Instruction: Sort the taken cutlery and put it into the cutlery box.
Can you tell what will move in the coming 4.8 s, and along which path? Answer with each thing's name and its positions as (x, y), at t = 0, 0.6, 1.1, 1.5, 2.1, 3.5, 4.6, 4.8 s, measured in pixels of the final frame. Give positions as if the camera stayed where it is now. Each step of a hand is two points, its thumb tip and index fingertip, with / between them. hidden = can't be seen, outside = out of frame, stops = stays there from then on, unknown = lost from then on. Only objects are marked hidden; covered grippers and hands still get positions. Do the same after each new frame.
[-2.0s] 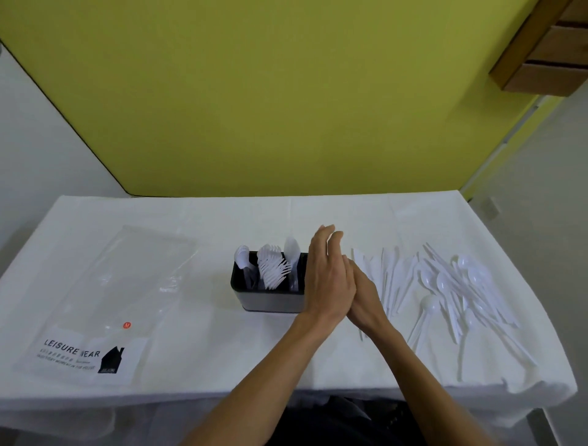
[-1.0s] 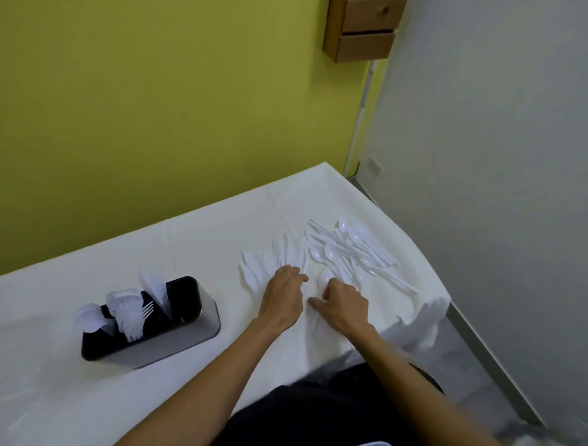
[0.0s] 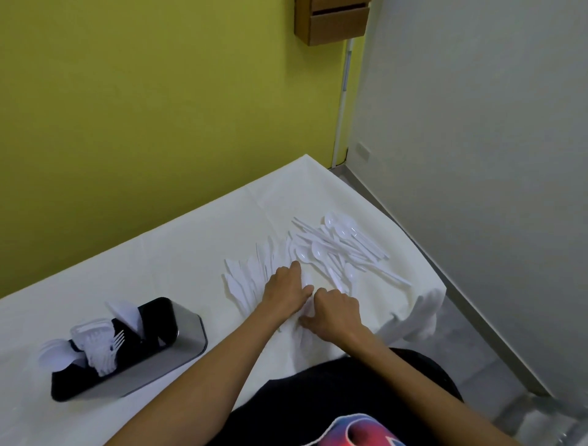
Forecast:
bunch of white plastic spoons: (305, 299) (299, 306) (292, 280) (293, 267) (293, 278) (293, 272) (61, 326) outside
left hand: (311, 282)/(296, 271) (299, 281)/(292, 279) (269, 265)/(276, 262) (295, 236)/(293, 254) (281, 262)/(280, 256) (296, 223)/(301, 238) (8, 271)/(12, 302) outside
right hand: (301, 312)/(318, 306) (311, 308)/(314, 317) (329, 277)/(332, 275) (300, 282)/(305, 287) (358, 299)/(364, 305) (308, 273)/(319, 268) (173, 298)/(162, 293) (151, 320)/(152, 294)

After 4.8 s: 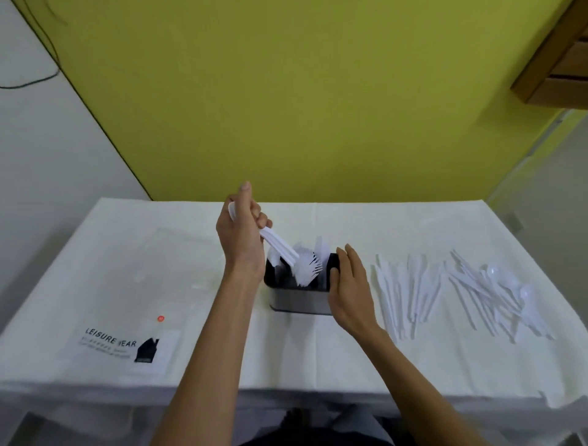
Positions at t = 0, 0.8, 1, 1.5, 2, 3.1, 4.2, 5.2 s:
bunch of white plastic spoons: (268, 236) (273, 265) stops
bunch of white plastic spoons: (505, 292) (505, 292) (505, 292) (505, 292) (505, 292) (445, 273) (440, 290) (442, 290)
left hand: (249, 187)/(247, 210) (280, 248)/(272, 248) (284, 247)/(259, 238) (367, 244)/(353, 221) (441, 286)/(438, 276) (458, 264)/(454, 275) (458, 268)/(465, 268) (470, 263)/(468, 273)
right hand: (337, 268)/(339, 250) (334, 269)/(337, 250) (334, 270)/(337, 252) (357, 273)/(347, 270) (498, 310)/(499, 299) (479, 292)/(474, 295) (521, 319)/(529, 315) (517, 309)/(512, 315)

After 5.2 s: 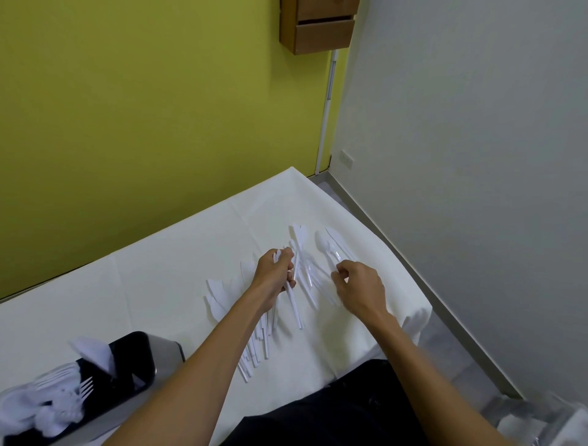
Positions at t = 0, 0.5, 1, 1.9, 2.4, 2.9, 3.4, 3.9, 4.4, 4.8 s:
bunch of white plastic spoons: (287, 279) (286, 279) (283, 275) (275, 286) (272, 293) (265, 281) outside outside (15, 421) (10, 421)
left hand: (288, 250)/(293, 258) (287, 248)/(292, 249) (282, 244)/(283, 265) (263, 262)/(267, 265) (272, 251)/(266, 259) (239, 249)/(241, 252) outside outside (3, 419)/(5, 423) (20, 422)/outside
right hand: (340, 272)/(339, 278) (301, 285)/(310, 282) (353, 270)/(354, 272) (307, 290)/(325, 306) (300, 293)/(304, 297) (289, 288)/(277, 294) (127, 335)/(116, 321) (108, 374)/(113, 354) (101, 372)/(112, 337) (104, 366)/(104, 341)

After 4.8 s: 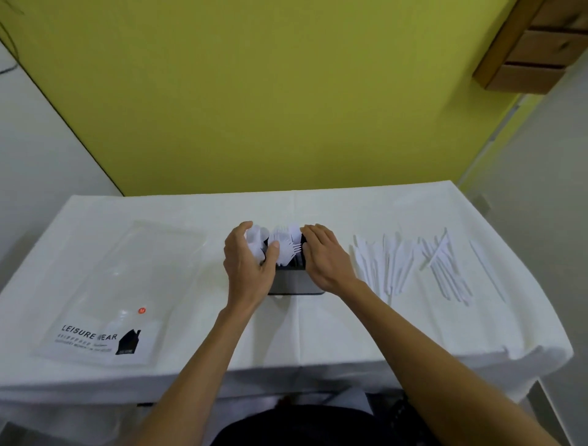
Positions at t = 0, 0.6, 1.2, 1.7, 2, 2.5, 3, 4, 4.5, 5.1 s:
bunch of white plastic knives: (368, 267) (368, 267) (380, 267) (357, 272) (350, 271) (359, 274) (361, 277) (356, 272) (392, 236) (423, 226)
left hand: (272, 243)/(251, 226) (374, 263)/(385, 262) (391, 261)/(376, 281) (360, 258)/(363, 261) (360, 249)/(351, 258) (385, 254)/(369, 264) (384, 259)/(372, 270) (378, 249)/(369, 264) (404, 215)/(406, 223) (456, 216)/(443, 222)
right hand: (307, 243)/(305, 231) (390, 280)/(391, 277) (399, 294)/(399, 297) (385, 273)/(392, 289) (381, 281)/(396, 279) (398, 291)/(408, 294) (385, 283)/(396, 292) (402, 299)/(405, 299) (428, 258)/(422, 265) (440, 257)/(419, 244)

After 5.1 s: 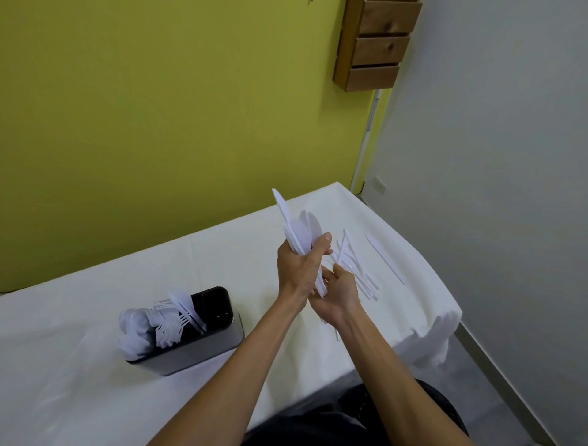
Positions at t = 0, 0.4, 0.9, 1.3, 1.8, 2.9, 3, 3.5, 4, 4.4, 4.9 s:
bunch of white plastic knives: (308, 248) (307, 248) (303, 256) (256, 253) (180, 284) (176, 291) (184, 304) stops
left hand: (326, 236)/(319, 243) (334, 242)/(316, 239) (326, 243)/(316, 256) (270, 224)/(265, 259) (188, 249)/(186, 283) (181, 272)/(166, 259) (181, 274)/(177, 263) (210, 259)/(216, 258) (283, 278)/(291, 273) (291, 289)/(294, 289) (319, 264)/(318, 287)
right hand: (333, 270)/(311, 265) (312, 259)/(301, 253) (313, 268)/(302, 264) (274, 272)/(258, 272) (224, 299)/(213, 283) (224, 299)/(212, 284) (223, 298)/(211, 283) (254, 275)/(242, 270) (310, 294)/(332, 283) (325, 305)/(328, 298) (326, 291)/(330, 295)

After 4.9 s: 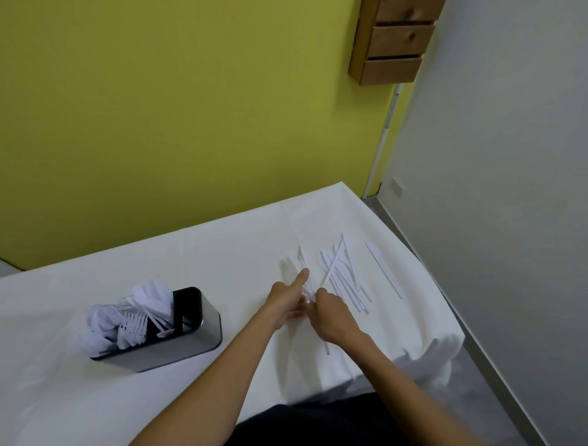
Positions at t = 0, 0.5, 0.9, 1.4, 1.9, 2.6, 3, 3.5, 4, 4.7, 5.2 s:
bunch of white plastic knives: (306, 287) (273, 295) (268, 299) (292, 277) (291, 278) (288, 286) (289, 291) (287, 283) (282, 233) (300, 232) (298, 238)
left hand: (307, 270)/(304, 294) (272, 282)/(277, 284) (268, 277)/(269, 283) (304, 271)/(294, 288) (296, 282)/(289, 298) (298, 265)/(293, 279) (297, 278)/(295, 284) (300, 257)/(293, 274) (291, 214)/(298, 230) (320, 207)/(306, 210) (314, 212)/(298, 215)
right hand: (311, 300)/(316, 305) (306, 287)/(317, 302) (311, 306)/(318, 307) (304, 289)/(313, 303) (311, 288)/(308, 299) (308, 298)/(317, 309) (344, 305)/(347, 297) (330, 289)/(334, 294) (333, 271)/(317, 280) (318, 267)/(306, 253) (314, 271)/(299, 257)

